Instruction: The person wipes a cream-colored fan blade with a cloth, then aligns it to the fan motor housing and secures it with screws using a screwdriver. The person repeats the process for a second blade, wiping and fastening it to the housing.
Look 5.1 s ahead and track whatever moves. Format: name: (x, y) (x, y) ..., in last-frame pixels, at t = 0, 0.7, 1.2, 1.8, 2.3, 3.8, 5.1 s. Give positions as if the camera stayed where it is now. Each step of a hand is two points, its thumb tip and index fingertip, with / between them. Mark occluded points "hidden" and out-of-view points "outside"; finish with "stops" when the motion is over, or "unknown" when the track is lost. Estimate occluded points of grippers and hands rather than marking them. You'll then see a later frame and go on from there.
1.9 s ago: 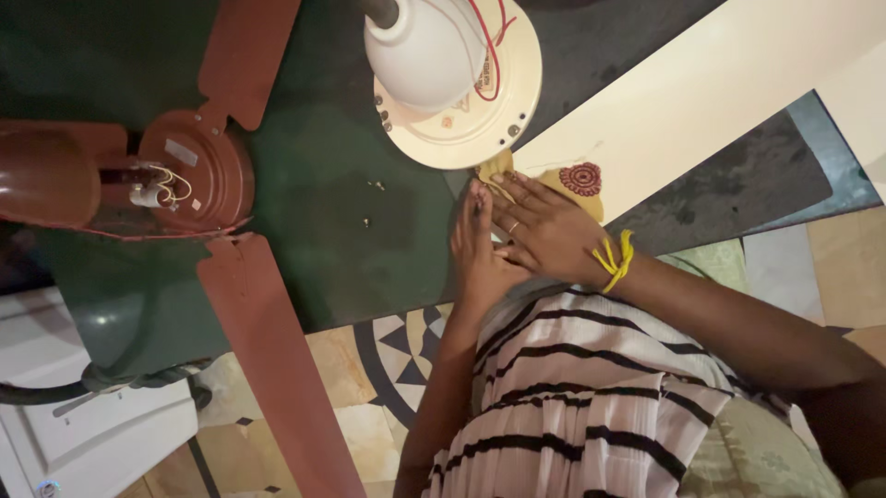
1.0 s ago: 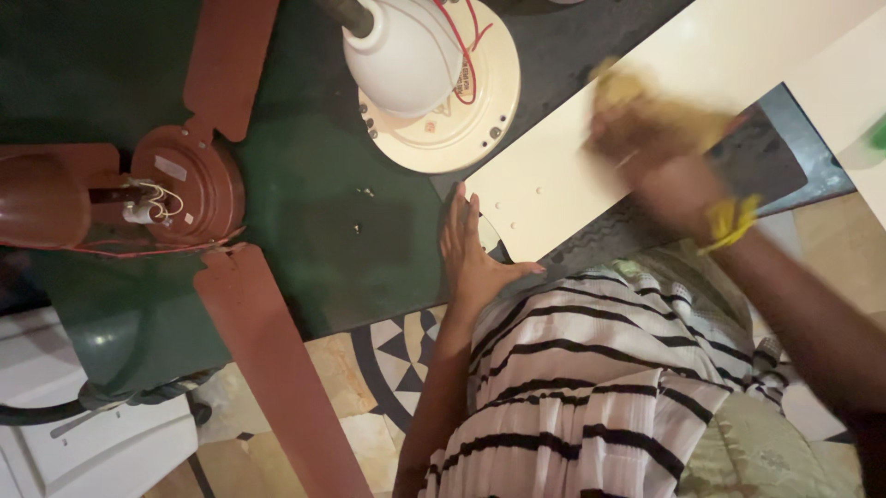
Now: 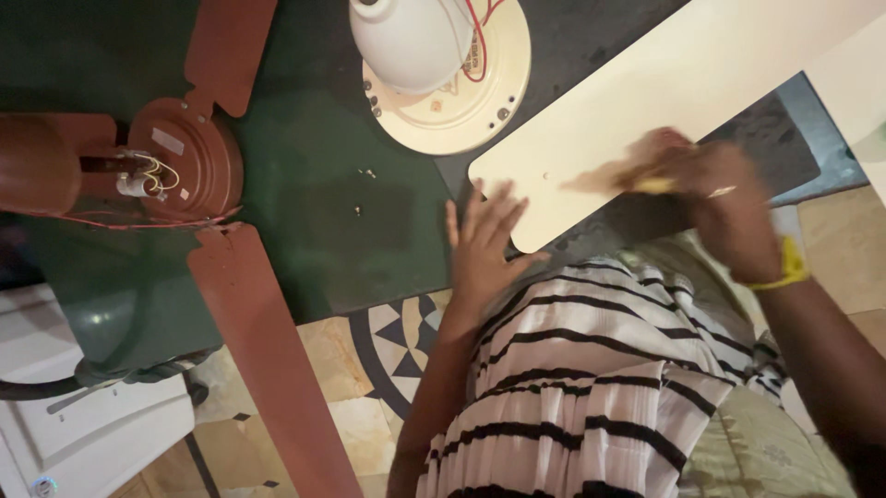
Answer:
cream fan blade: (678, 80) (666, 76) (661, 85) (659, 90) (656, 76) (662, 73) (671, 76)
yellow cloth with red pattern: (651, 166) (579, 187) (553, 187) (564, 219) (618, 121) (640, 136) (552, 206)
left hand: (547, 258)/(525, 201) (456, 180)/(487, 168) (442, 186)/(491, 173) (443, 179)/(497, 166) (479, 181)/(493, 170) (519, 177)/(501, 168) (491, 177)/(489, 170)
right hand: (690, 180)/(675, 172) (596, 213)/(564, 202) (506, 253)/(482, 207) (585, 268)/(542, 256) (611, 200)/(594, 149) (642, 191)/(633, 153) (575, 256)/(553, 231)

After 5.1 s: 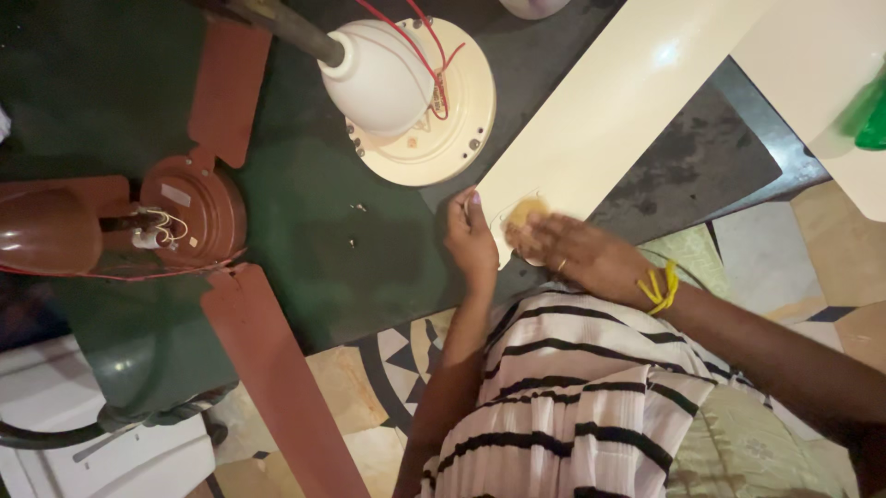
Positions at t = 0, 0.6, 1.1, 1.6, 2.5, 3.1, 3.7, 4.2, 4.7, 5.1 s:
yellow cloth with red pattern: (530, 221) (679, 142) (638, 155) (589, 209) (590, 129) (585, 61) (587, 182) (592, 173) (639, 42) (611, 97)
left hand: (473, 197)/(472, 189) (475, 193)/(474, 184) (478, 196)/(475, 187) (494, 194)/(481, 187) (570, 242)/(506, 182) (575, 242)/(488, 183) (574, 237)/(501, 182) (568, 249)/(510, 190) (570, 244)/(516, 191) (570, 238)/(516, 186)
right hand: (557, 267)/(533, 245) (708, 138)/(708, 125) (683, 130)/(684, 116) (579, 241)/(555, 217) (571, 194)/(567, 147) (583, 115)/(557, 74) (602, 219)/(586, 181) (559, 235)/(536, 192) (623, 97)/(602, 52) outside

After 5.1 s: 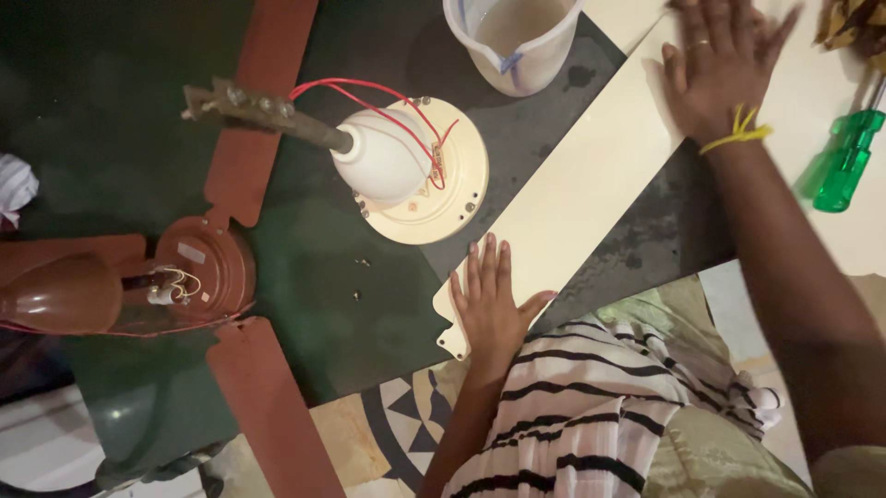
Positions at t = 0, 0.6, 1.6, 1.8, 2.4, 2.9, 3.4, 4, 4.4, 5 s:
cream fan blade: (602, 166) (612, 166) (606, 167) (591, 186) (601, 176) (568, 192) (614, 289) (646, 285) (645, 283) (651, 269)
yellow cloth with red pattern: (577, 172) (549, 234) (576, 249) (662, 183) (705, 178) stops
left hand: (553, 291)/(501, 243) (548, 298)/(501, 243) (549, 289)/(508, 244) (496, 290)/(479, 270) (458, 315)/(455, 309) (387, 324)/(363, 332) (426, 271)/(424, 253) (461, 238)/(462, 228) (429, 221)/(426, 215) (438, 251)/(426, 241)
right hand: (669, 51)/outside (533, 292)/(519, 244) (589, 291)/(571, 256) (682, 169)/(673, 146) (555, 279)/(497, 209) (534, 258)/(461, 265) (590, 344)/(549, 277) (533, 308)/(499, 252) (546, 286)/(521, 221) (537, 275)/(510, 211)

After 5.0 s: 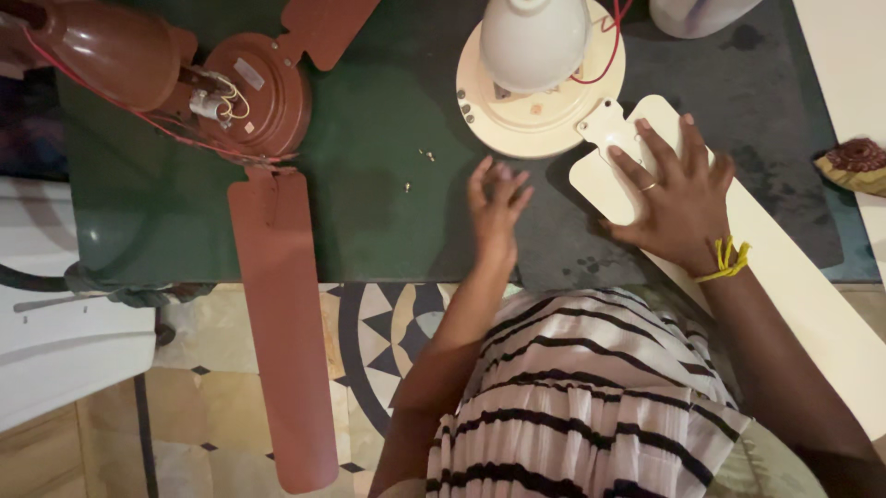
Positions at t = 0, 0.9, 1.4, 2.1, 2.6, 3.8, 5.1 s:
cream fan blade: (741, 249) (748, 277) (752, 289) (752, 276) (751, 274) (749, 263) (746, 262)
small metal screw: (407, 187) (478, 184) (579, 130) (580, 137) stops
left hand: (508, 174)/(491, 162) (474, 188)/(473, 178) (567, 133)/(575, 124) (573, 138)/(573, 131) (572, 147)/(580, 139) (572, 148)/(577, 143) (577, 156)/(584, 145)
right hand: (606, 228)/(613, 151) (604, 232)/(609, 155) (608, 238)/(612, 160) (608, 241)/(612, 164) (608, 243)/(612, 164) (610, 254)/(610, 169) (610, 255)/(608, 170)

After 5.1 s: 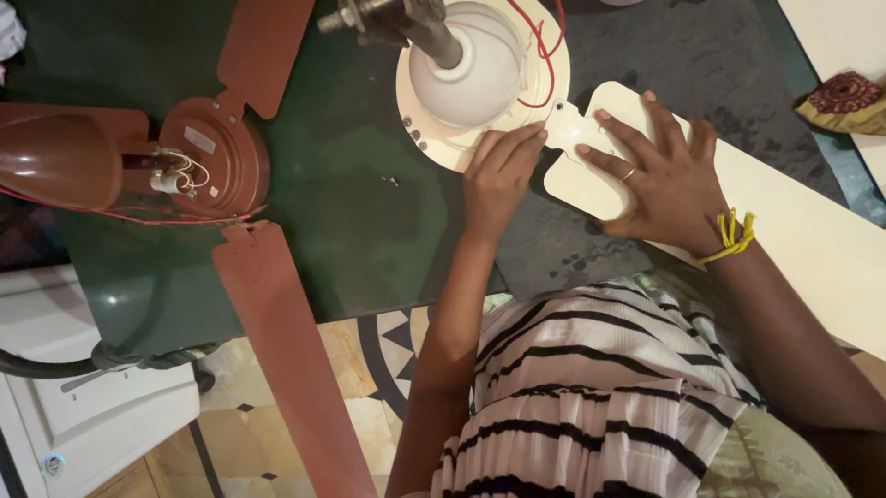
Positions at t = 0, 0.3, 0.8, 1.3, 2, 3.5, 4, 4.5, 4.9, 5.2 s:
cream fan blade: (741, 225) (739, 224) (739, 226) (740, 227) (740, 225) (741, 233) (746, 232) (758, 231) (761, 233) (750, 232)
small metal screw: (544, 129) (543, 131) (541, 129) (541, 129) (542, 129) (517, 133) stops
small metal screw: (393, 180) (393, 180) (393, 180) (393, 180) (393, 180) (389, 182) (549, 109) (549, 102) (561, 178) (547, 191)
left hand: (539, 146)/(542, 134) (542, 150)/(540, 139) (539, 141)/(533, 131) (539, 145)/(535, 131) (538, 145)/(534, 127) (403, 181)/(402, 177) (540, 119)/(547, 101) (540, 110)/(546, 97) (556, 177)/(559, 165) (541, 186)/(548, 176)
right hand: (598, 237)/(578, 152) (599, 235)/(578, 151) (600, 236)/(577, 152) (601, 235)/(577, 152) (601, 235)/(577, 153) (598, 226)/(576, 147) (599, 231)/(573, 149) (598, 230)/(573, 147) (582, 210)/(583, 133) (605, 145)/(603, 126)

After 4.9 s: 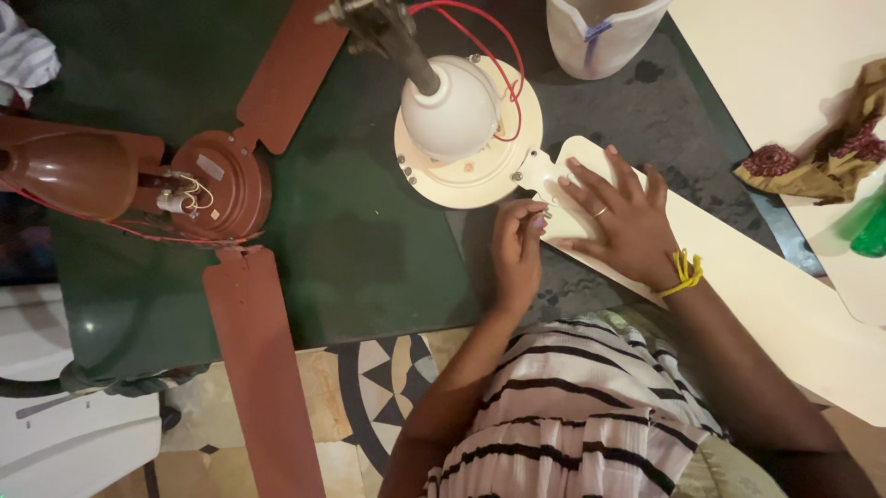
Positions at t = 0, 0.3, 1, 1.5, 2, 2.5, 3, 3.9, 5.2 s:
small metal screw: (545, 214) (533, 227) (541, 232) (544, 236) (548, 243) (552, 245) (554, 246) (531, 146) (537, 149)
small metal washer: (569, 185) (569, 185) (573, 184) (554, 237) (553, 240) (556, 244) (559, 245) hidden hidden
left hand: (539, 219)/(543, 208) (526, 227)/(532, 218) (531, 231)/(539, 227) (536, 240)/(537, 235) (545, 247)/(550, 241) (546, 247)/(551, 242) (549, 251)/(542, 241) (531, 171)/(517, 164) (506, 204)/(499, 203)
right hand: (562, 250)/(563, 182) (582, 194)/(579, 178) (581, 188)/(583, 181) (561, 239)/(563, 230) (559, 247)/(563, 234) (558, 252)/(563, 239) (564, 254)/(559, 239) (543, 150)/(541, 140) (554, 156)/(550, 146)

